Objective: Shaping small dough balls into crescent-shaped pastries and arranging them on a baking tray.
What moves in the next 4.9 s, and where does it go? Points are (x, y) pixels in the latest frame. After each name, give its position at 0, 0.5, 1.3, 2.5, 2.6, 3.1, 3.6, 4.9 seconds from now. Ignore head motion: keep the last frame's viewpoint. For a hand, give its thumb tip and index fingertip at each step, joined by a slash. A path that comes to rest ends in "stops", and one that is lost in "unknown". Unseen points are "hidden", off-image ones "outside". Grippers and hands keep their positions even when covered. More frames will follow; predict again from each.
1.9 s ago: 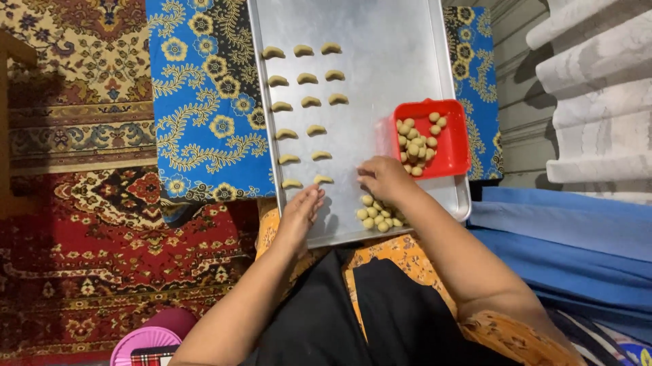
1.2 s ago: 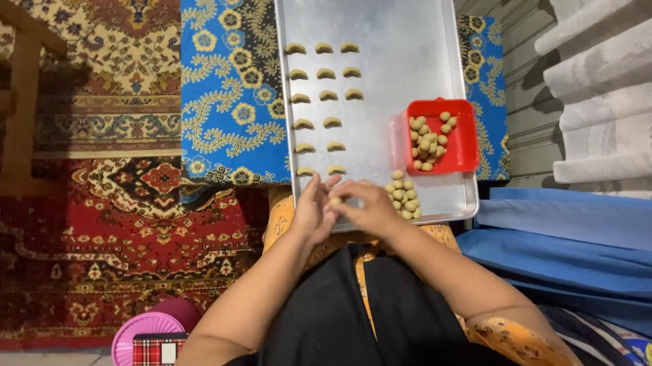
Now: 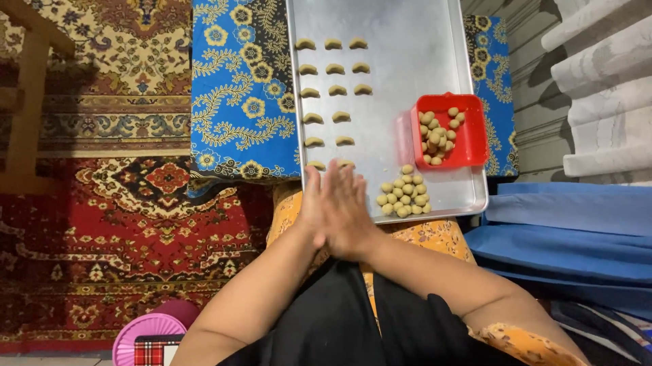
left hand: (293, 168)/(344, 161) (308, 171)/(364, 179) (312, 173)/(366, 177) (310, 176)/(364, 178) (306, 162)/(353, 160) (301, 165)/(348, 153) (308, 171)/(351, 165) (309, 172)/(362, 171)
right hand: (310, 245)/(328, 173) (327, 190)/(354, 142) (319, 192)/(352, 139) (318, 200)/(356, 138) (305, 248)/(332, 167) (318, 235)/(340, 166) (326, 202)/(358, 153) (333, 187)/(364, 138)

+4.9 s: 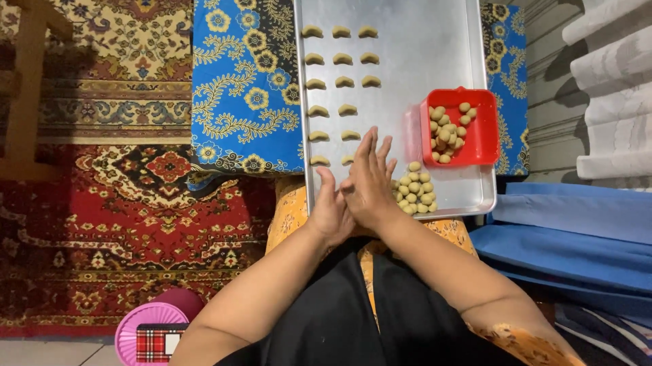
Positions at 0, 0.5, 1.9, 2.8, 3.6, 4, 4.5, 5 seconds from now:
left hand: (312, 167)/(367, 166) (307, 163)/(370, 167) (311, 173)/(374, 179) (333, 175)/(386, 185) (325, 178)/(377, 174) (321, 169)/(388, 170) (313, 169)/(366, 164) (310, 173)/(346, 162)
right hand: (337, 183)/(370, 132) (320, 206)/(354, 136) (350, 203)/(364, 147) (361, 199)/(388, 140) (360, 198)/(381, 140) (354, 202)/(376, 148) (332, 252)/(336, 165) (344, 200)/(353, 154)

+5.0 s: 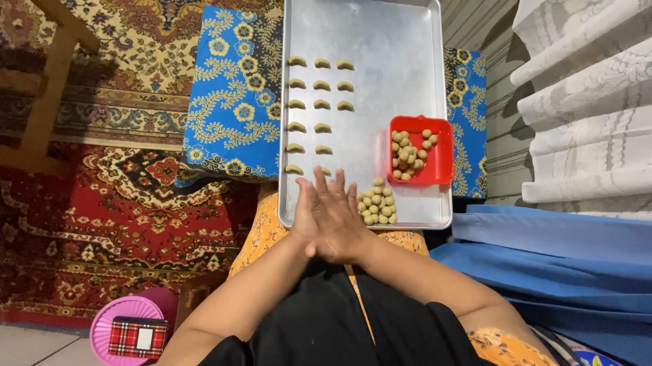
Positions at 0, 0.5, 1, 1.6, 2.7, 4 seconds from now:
small dough piece: hidden hidden hidden hidden (326, 202) (351, 126)
left hand: (293, 171)/(326, 164) (289, 188)/(338, 174) (298, 170)/(352, 151) (289, 178)/(340, 176) (289, 174)/(337, 176) (317, 161)/(324, 163)
right hand: (324, 201)/(335, 159) (310, 223)/(340, 162) (323, 208)/(348, 143) (306, 204)/(331, 158) (326, 206)/(334, 177) (350, 130)/(352, 124)

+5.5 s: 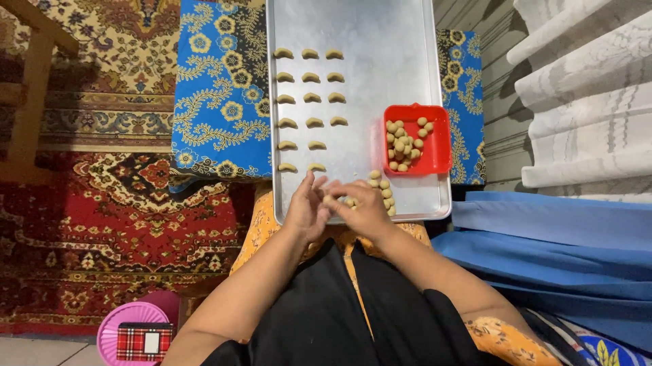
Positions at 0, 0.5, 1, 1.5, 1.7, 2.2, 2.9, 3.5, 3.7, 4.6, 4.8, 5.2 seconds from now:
left hand: (309, 169)/(322, 175) (287, 173)/(320, 168) (294, 183)/(345, 173) (295, 179)/(350, 180) (288, 173)/(346, 162) (296, 179)/(330, 204) (284, 178)/(334, 184) (303, 233)/(322, 168) (293, 183)/(342, 178) (301, 182)/(354, 190) (297, 178)/(347, 182) (287, 183)/(343, 185)
right hand: (327, 203)/(331, 194) (304, 257)/(310, 180) (328, 194)/(355, 147) (303, 213)/(334, 154) (322, 206)/(343, 161) (316, 203)/(346, 154) (317, 196)/(343, 151) (306, 218)/(331, 158) (319, 198)/(348, 150) (305, 210)/(330, 156) (309, 208)/(327, 156) (329, 216)/(328, 161)

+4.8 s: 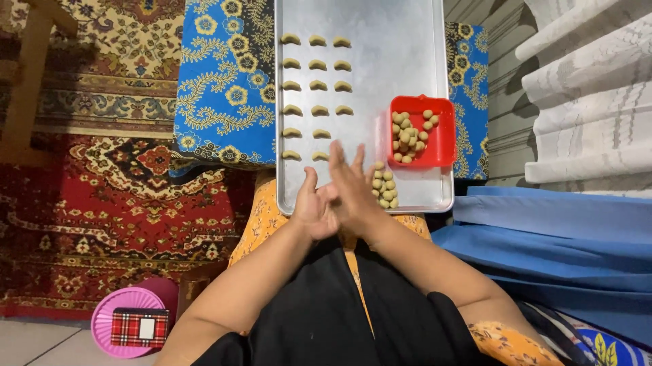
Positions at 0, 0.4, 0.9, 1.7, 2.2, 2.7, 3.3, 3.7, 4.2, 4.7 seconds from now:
small dough piece: hidden hidden hidden hidden hidden hidden hidden (331, 202) (331, 193) (342, 168)
left hand: (304, 164)/(354, 170) (294, 168)/(349, 173) (304, 162)/(358, 170) (307, 163)/(356, 167) (293, 155)/(341, 146) (292, 166)/(347, 154) (294, 156)/(347, 146) (297, 163)/(351, 169) (288, 166)/(341, 164) (331, 167)/(341, 161)
right hand: (316, 194)/(335, 142) (334, 203)/(335, 147) (316, 198)/(341, 136) (320, 180)/(356, 131) (312, 229)/(327, 160) (318, 178)/(347, 133) (312, 222)/(329, 155) (312, 208)/(331, 148) (325, 203)/(327, 186) (337, 198)/(334, 194)

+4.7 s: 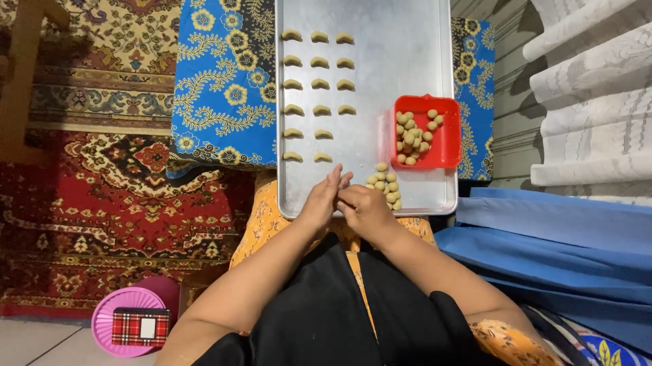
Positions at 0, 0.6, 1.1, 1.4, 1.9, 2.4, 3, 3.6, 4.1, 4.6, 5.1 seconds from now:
small dough piece: (341, 172) (352, 147) (347, 130) (347, 129) (351, 128) (356, 135) stops
small dough piece: hidden (355, 196) (355, 196) (355, 196) (355, 196) (358, 196) (317, 201) hidden hidden hidden hidden
left hand: (331, 172)/(340, 165) (315, 164)/(321, 168) (319, 168)/(323, 173) (321, 170)/(325, 173) (320, 176)/(322, 177) (324, 174)/(327, 174) (293, 159)/(335, 163) (274, 154)/(325, 154) (283, 163)/(346, 166) (289, 151)/(343, 150) (281, 159)/(323, 159)
right hand: (336, 203)/(333, 199) (354, 155)/(355, 147) (346, 140)/(348, 131) (344, 140)/(347, 130) (346, 140)/(351, 125) (355, 201)/(358, 190) (306, 189)/(310, 150) (288, 236)/(304, 169) (311, 172)/(341, 131) (280, 206)/(313, 142) (291, 237)/(292, 177)

